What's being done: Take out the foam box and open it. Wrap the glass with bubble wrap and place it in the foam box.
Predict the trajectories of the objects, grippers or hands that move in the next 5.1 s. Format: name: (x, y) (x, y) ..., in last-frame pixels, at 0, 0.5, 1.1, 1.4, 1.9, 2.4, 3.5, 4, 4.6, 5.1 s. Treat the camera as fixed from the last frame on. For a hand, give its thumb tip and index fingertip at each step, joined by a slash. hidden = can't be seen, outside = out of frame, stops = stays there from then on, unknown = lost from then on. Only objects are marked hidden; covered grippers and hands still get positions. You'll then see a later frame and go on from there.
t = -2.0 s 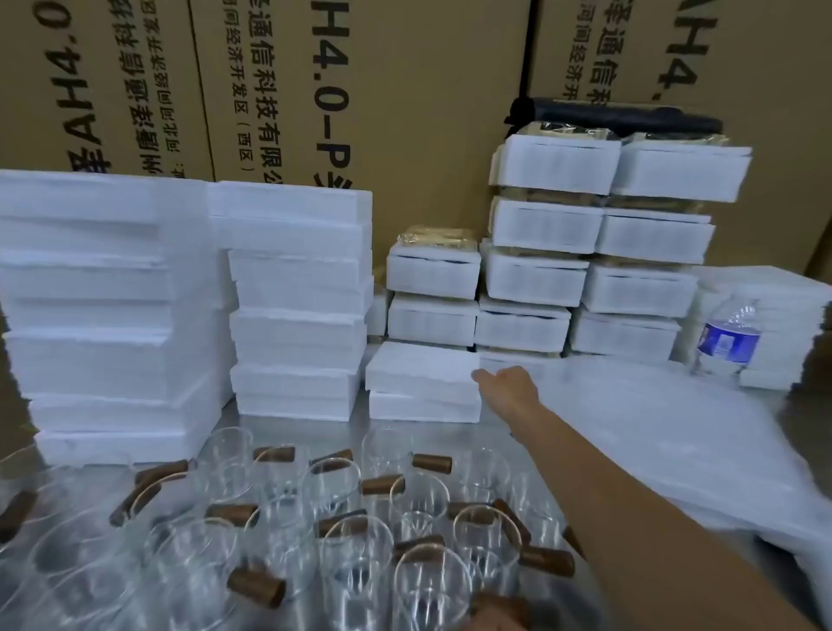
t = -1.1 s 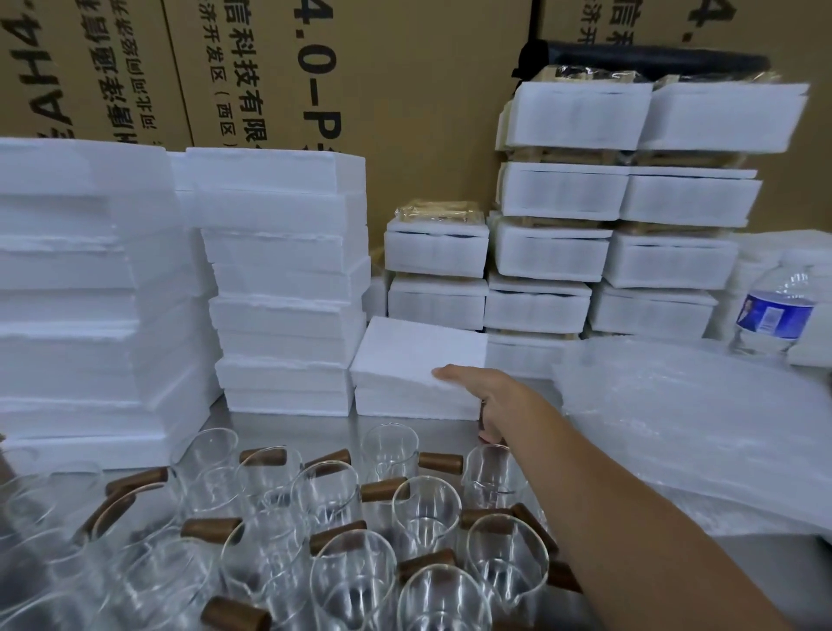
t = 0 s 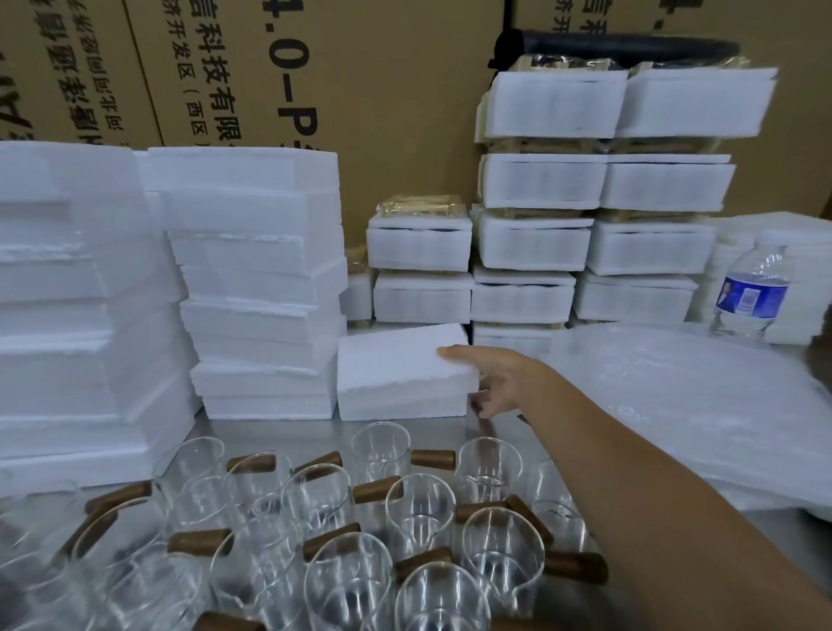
white foam box lid: hidden hidden hidden hidden (561, 359) outside hidden outside outside outside
white foam box base: (403, 405) hidden hidden hidden (541, 455) outside outside stops
glass cup with wooden handle: (442, 601) (442, 601) (442, 601) (442, 601) (442, 601) (442, 601) (442, 601) (442, 601) (437, 610) (539, 505)

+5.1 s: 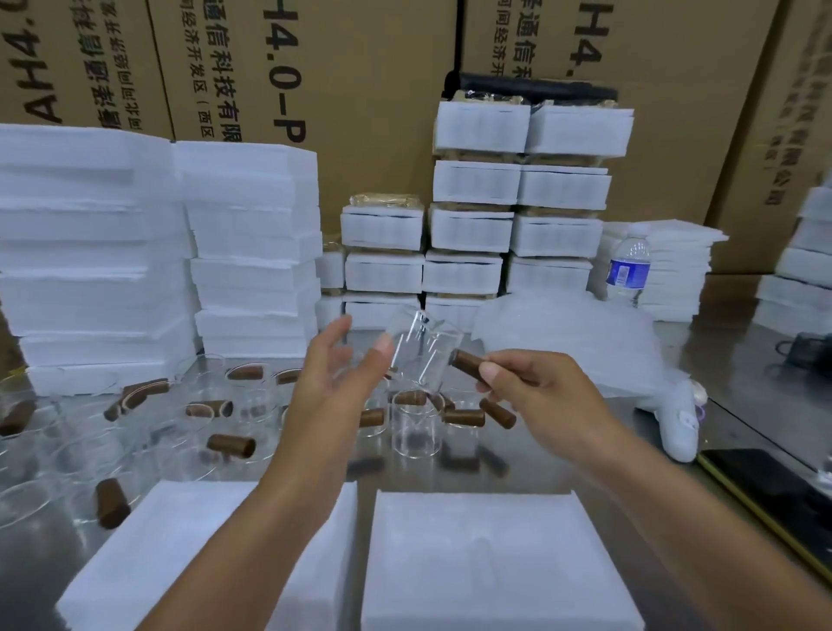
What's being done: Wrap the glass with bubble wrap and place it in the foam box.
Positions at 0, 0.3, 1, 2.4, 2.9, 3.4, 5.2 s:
glass cup with wooden handle: (424, 349) (410, 367) (351, 352) (462, 361) (522, 326) (529, 323) (486, 338)
bubble wrap sheet: hidden hidden (540, 340) (420, 435) (409, 419) (430, 425) (495, 375)
left hand: (393, 346)/(364, 302) (403, 359)/(419, 345) (336, 345)/(354, 341) (475, 361)/(448, 333) (498, 454)/(473, 451) (505, 479)/(479, 507) (470, 354)/(421, 290)
right hand: (477, 362)/(470, 380) (470, 362)/(461, 375) (587, 317)/(591, 326) (492, 394)/(475, 392) (543, 362)/(537, 349) (548, 361)/(541, 346) (518, 404)/(514, 390)

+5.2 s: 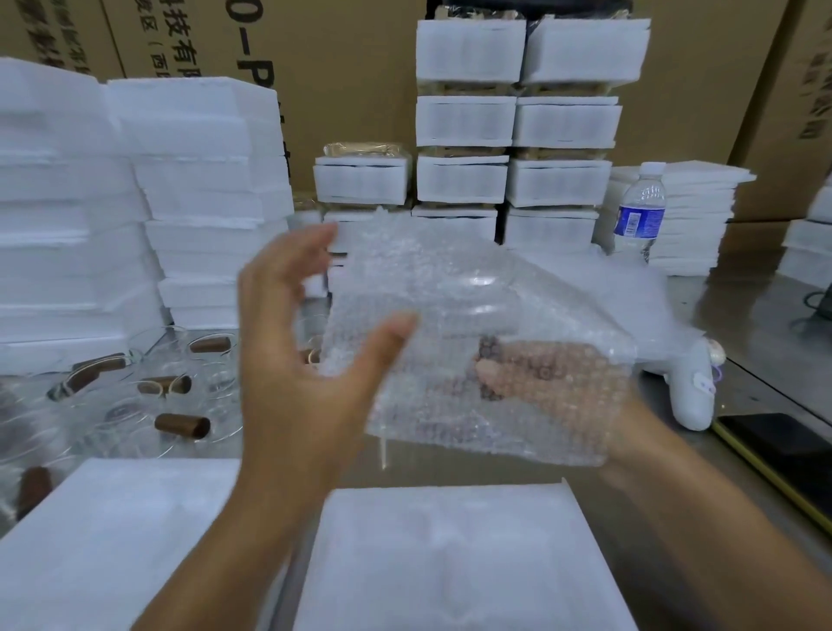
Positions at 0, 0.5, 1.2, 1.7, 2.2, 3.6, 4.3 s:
glass cup with wooden handle: (468, 297) (409, 336) (346, 322) (382, 353) (381, 342) (433, 373) (432, 401)
bubble wrap sheet: (468, 338) (463, 368) (404, 294) (443, 319) (437, 289) (452, 315) (437, 371)
left hand: (424, 312)/(357, 229) (416, 369)/(398, 310) (310, 295)/(360, 272) (348, 305)/(403, 307) (341, 305)/(400, 302) (424, 366)/(435, 339) (472, 406)/(466, 332)

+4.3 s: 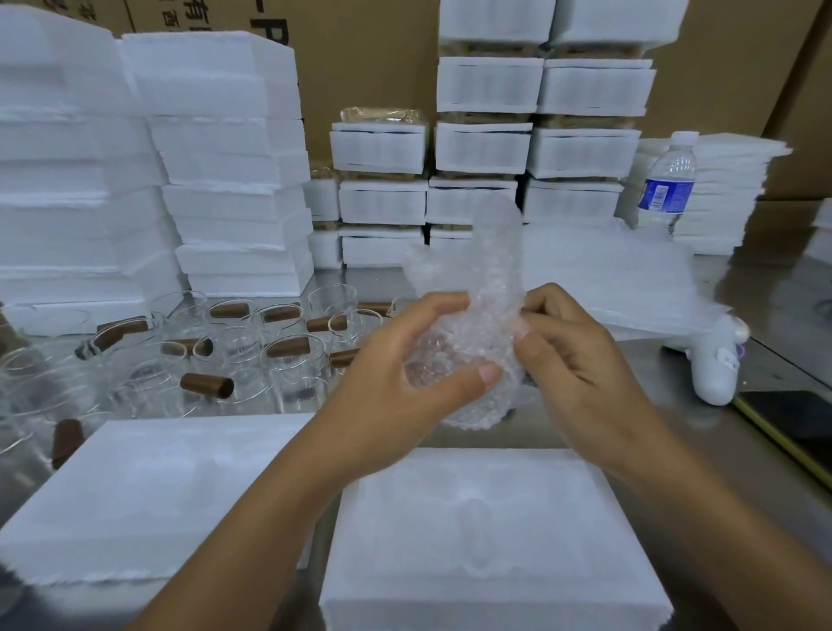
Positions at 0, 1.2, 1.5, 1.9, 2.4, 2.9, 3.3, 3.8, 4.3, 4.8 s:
white foam box base: (484, 536) (484, 536) (484, 536) (484, 536) (484, 536) (484, 536) (484, 536) (472, 522) (480, 477) (477, 494)
glass cup with wooden handle: (462, 362) (461, 365) (459, 369) (456, 364) (448, 351) (444, 448) (433, 494) (417, 462) (426, 424) (436, 426)
bubble wrap sheet: (468, 332) (469, 356) (461, 365) (456, 364) (453, 351) (447, 448) (435, 494) (420, 462) (428, 424) (442, 426)
left hand: (503, 367)/(496, 295) (511, 391)/(491, 325) (510, 388)/(488, 340) (525, 407)/(473, 267) (475, 377)/(435, 253) (427, 470)/(462, 338) (426, 524)/(483, 390) (417, 498)/(467, 397) (425, 442)/(454, 379) (343, 378)/(352, 359)
right hand: (505, 320)/(475, 356) (490, 329)/(493, 380) (480, 336)/(478, 312) (488, 340)/(458, 386) (529, 337)/(499, 345) (523, 407)/(523, 409) (499, 479)/(521, 453) (466, 471)/(487, 437) (462, 422)/(488, 412) (530, 321)/(527, 351)

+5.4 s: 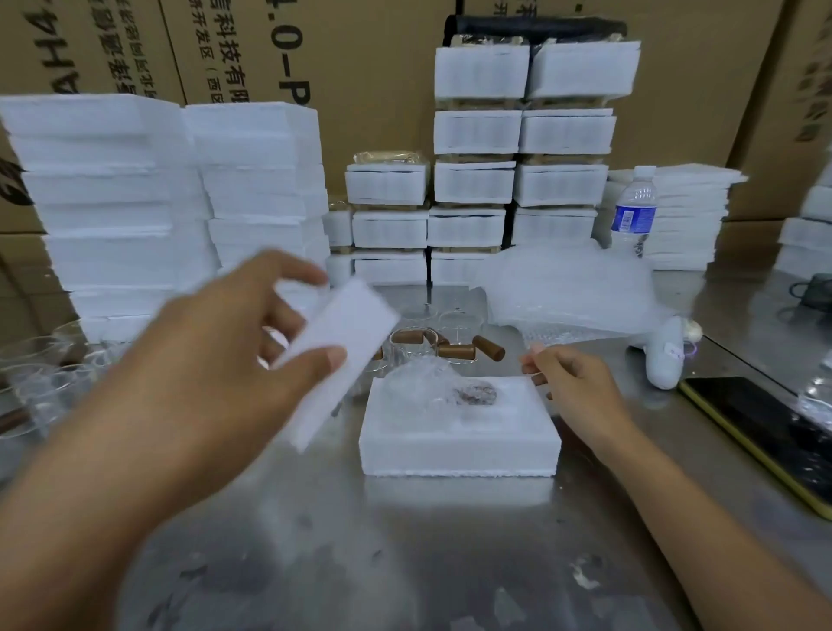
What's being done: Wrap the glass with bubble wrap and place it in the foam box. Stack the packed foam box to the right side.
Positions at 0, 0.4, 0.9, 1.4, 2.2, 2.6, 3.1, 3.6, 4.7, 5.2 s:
white foam box lid: (328, 362) (504, 252) (467, 354) (462, 375) (456, 383) (456, 385) (456, 387) (448, 372) hidden (447, 277)
white foam box base: (459, 429) (459, 429) (459, 429) (459, 429) (459, 429) (459, 429) (448, 452) (441, 439) hidden (443, 310)
left hand: (359, 343)/(346, 276) (405, 230)/(417, 198) (365, 322)/(385, 298) (368, 349)/(376, 331) (368, 355)/(384, 333) (371, 351)/(388, 343) (375, 361)/(380, 347) (369, 357)/(366, 332) unknown
right hand: (534, 339)/(516, 359) (590, 297)/(538, 306) (544, 339)/(527, 340) (526, 348)/(509, 360) (512, 360)/(497, 381) (516, 372)/(500, 390) (501, 367)/(494, 387) (518, 367)/(494, 376) unknown

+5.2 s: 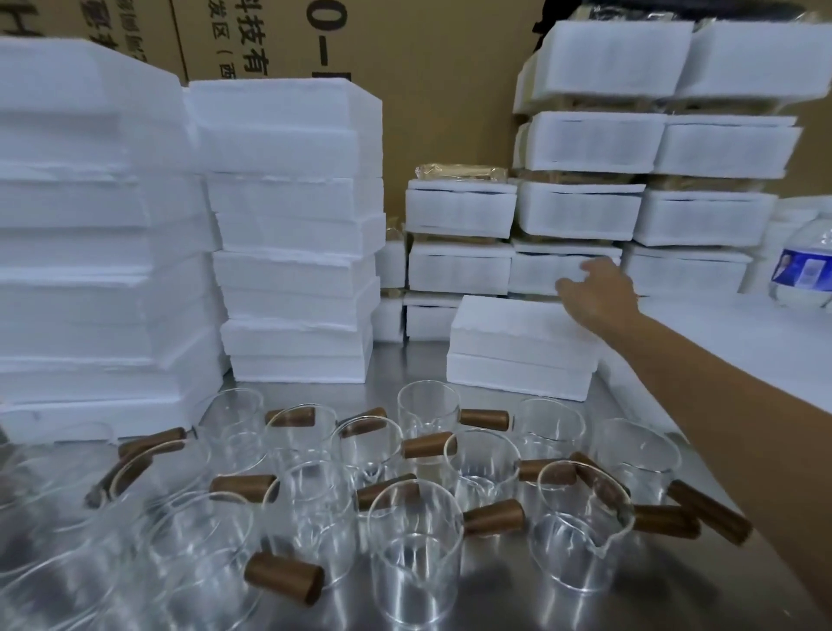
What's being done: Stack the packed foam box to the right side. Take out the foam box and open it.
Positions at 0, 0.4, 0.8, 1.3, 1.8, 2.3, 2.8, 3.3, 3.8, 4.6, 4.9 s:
white foam box lid: (286, 105) (286, 105) (286, 105) (286, 105) (367, 142) (519, 210) outside outside outside outside outside
white foam box base: (290, 152) (290, 152) (290, 152) (290, 152) (367, 205) (509, 300) outside outside outside outside outside

